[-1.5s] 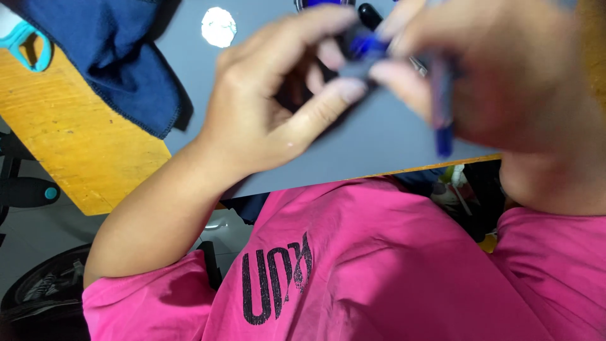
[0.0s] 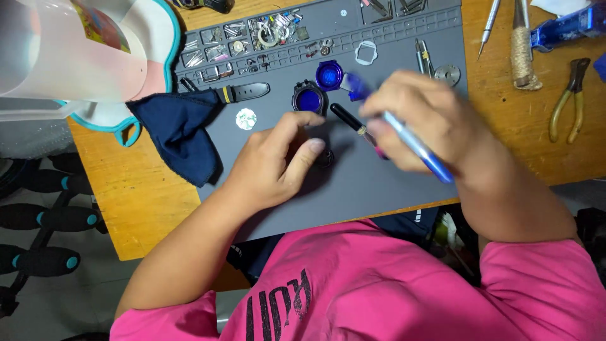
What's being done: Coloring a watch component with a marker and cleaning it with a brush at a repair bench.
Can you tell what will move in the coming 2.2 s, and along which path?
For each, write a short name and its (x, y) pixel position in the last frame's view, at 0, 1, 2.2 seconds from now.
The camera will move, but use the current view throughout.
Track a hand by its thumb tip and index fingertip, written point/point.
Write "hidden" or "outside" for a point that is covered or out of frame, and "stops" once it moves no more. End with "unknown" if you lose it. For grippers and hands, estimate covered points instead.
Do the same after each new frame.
blue and silver marker: (416, 146) (376, 69) (376, 69)
black-handled brush: (354, 124) (353, 121) (339, 149)
round dark watch component: (322, 156) (318, 144) (310, 139)
left hand: (323, 149)/(323, 127) (319, 156)/(314, 129) (315, 146)/(309, 126)
right hand: (370, 114)/(362, 106) (344, 127)/(340, 114) (331, 144)/(324, 143)

